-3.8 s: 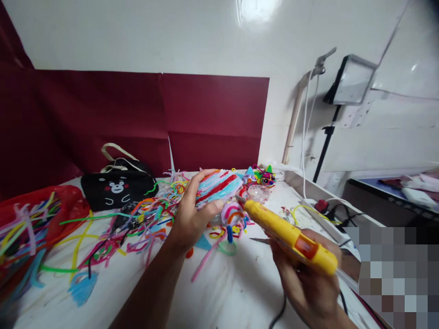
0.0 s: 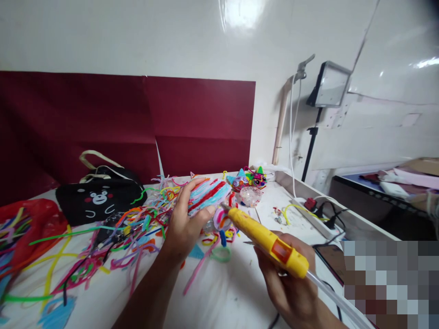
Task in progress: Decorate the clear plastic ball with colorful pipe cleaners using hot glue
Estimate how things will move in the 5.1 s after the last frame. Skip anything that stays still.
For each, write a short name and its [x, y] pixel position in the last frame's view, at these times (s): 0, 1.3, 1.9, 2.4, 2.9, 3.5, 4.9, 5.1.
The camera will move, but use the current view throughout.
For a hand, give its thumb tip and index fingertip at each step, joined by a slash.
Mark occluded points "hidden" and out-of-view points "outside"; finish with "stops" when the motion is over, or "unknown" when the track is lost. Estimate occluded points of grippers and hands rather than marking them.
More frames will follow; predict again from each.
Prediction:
plastic ball covered with striped pipe cleaners: [209, 202] [210, 203] [211, 204] [210, 204] [212, 203] [186, 192] [186, 195] [187, 196]
yellow hot glue gun: hidden hidden hidden hidden [285, 230] [234, 301] [233, 309] [233, 309]
pink pipe cleaner: [200, 266] [200, 266] [200, 266] [200, 266] [200, 266] [200, 266] [230, 193] [220, 198]
left hand: [211, 205]/[204, 180] [211, 206]/[204, 180] [212, 205]/[205, 180] [211, 205]/[204, 179] [209, 206]/[204, 180] [184, 196]/[176, 172] [186, 200]/[177, 172] [189, 201]/[179, 172]

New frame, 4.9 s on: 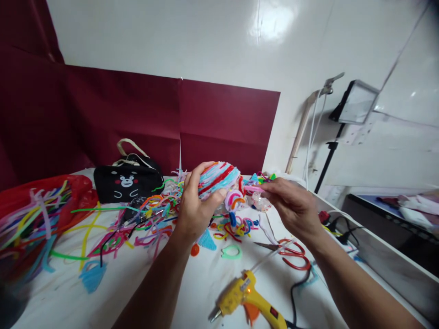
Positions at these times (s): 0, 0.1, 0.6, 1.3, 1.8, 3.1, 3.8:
plastic ball covered with striped pipe cleaners: [220, 186] [221, 186] [225, 187] [227, 189] [229, 190] [228, 192] [231, 195]
pink pipe cleaner: [261, 188] [254, 191] [254, 194] [249, 196] [246, 196] [241, 197] [249, 192]
left hand: [221, 189]/[213, 165] [224, 190]/[215, 165] [229, 193]/[221, 168] [231, 195]/[224, 169] [232, 197]/[227, 171] [234, 196]/[225, 172] [231, 198]/[225, 172]
right hand: [264, 194]/[257, 193] [260, 195]/[257, 194] [255, 195]/[258, 200] [250, 193]/[256, 202] [251, 197]/[259, 204] [246, 196]/[253, 201] [248, 189]/[258, 190]

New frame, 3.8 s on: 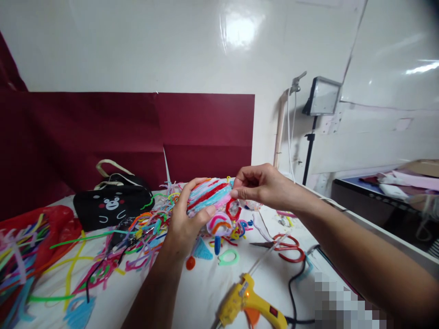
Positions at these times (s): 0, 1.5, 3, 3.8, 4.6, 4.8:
plastic ball covered with striped pipe cleaners: [213, 203] [216, 207] [223, 209] [226, 204] stops
pink pipe cleaner: [227, 198] [235, 196] [247, 212] [244, 204] [238, 208] [238, 208]
left hand: [212, 207]/[205, 182] [203, 209]/[206, 181] [205, 205]/[209, 183] [212, 201]/[221, 188] [219, 201]/[224, 188] [219, 202]/[225, 189]
right hand: [225, 196]/[237, 194] [232, 201]/[245, 196] [239, 199]/[227, 187] [237, 197]/[232, 184] [230, 203]/[228, 187] [231, 203]/[229, 188]

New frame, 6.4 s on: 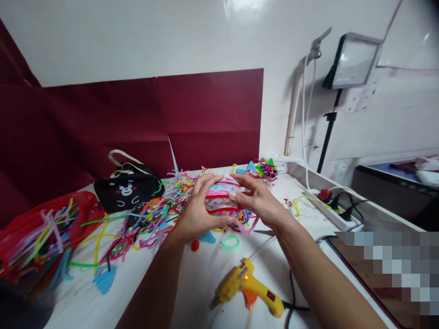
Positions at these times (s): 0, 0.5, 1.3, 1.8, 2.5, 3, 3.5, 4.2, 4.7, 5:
plastic ball covered with striped pipe cleaners: [222, 196] [221, 197] [221, 198] [221, 199] [217, 195] [218, 195] [215, 194] [213, 192] [210, 191] [209, 190]
pink pipe cleaner: [232, 195] [231, 195] [232, 193] [234, 193] [247, 188] [243, 185] [243, 184] [244, 183] [256, 187] [259, 184]
left hand: [238, 220]/[224, 178] [232, 210]/[223, 179] [230, 208]/[223, 178] [231, 209]/[228, 183] [223, 204]/[218, 178] [224, 203]/[219, 179] [219, 201]/[214, 177] [216, 199]/[211, 176] [217, 199]/[211, 175] [215, 196]/[208, 173]
right hand: [227, 193]/[228, 178] [228, 193]/[227, 179] [229, 191]/[227, 180] [230, 191]/[228, 178] [238, 188]/[238, 191] [240, 180]/[248, 192] [242, 178]/[249, 192] [246, 177]/[250, 188] [260, 176]/[254, 177] [271, 170]/[266, 173]

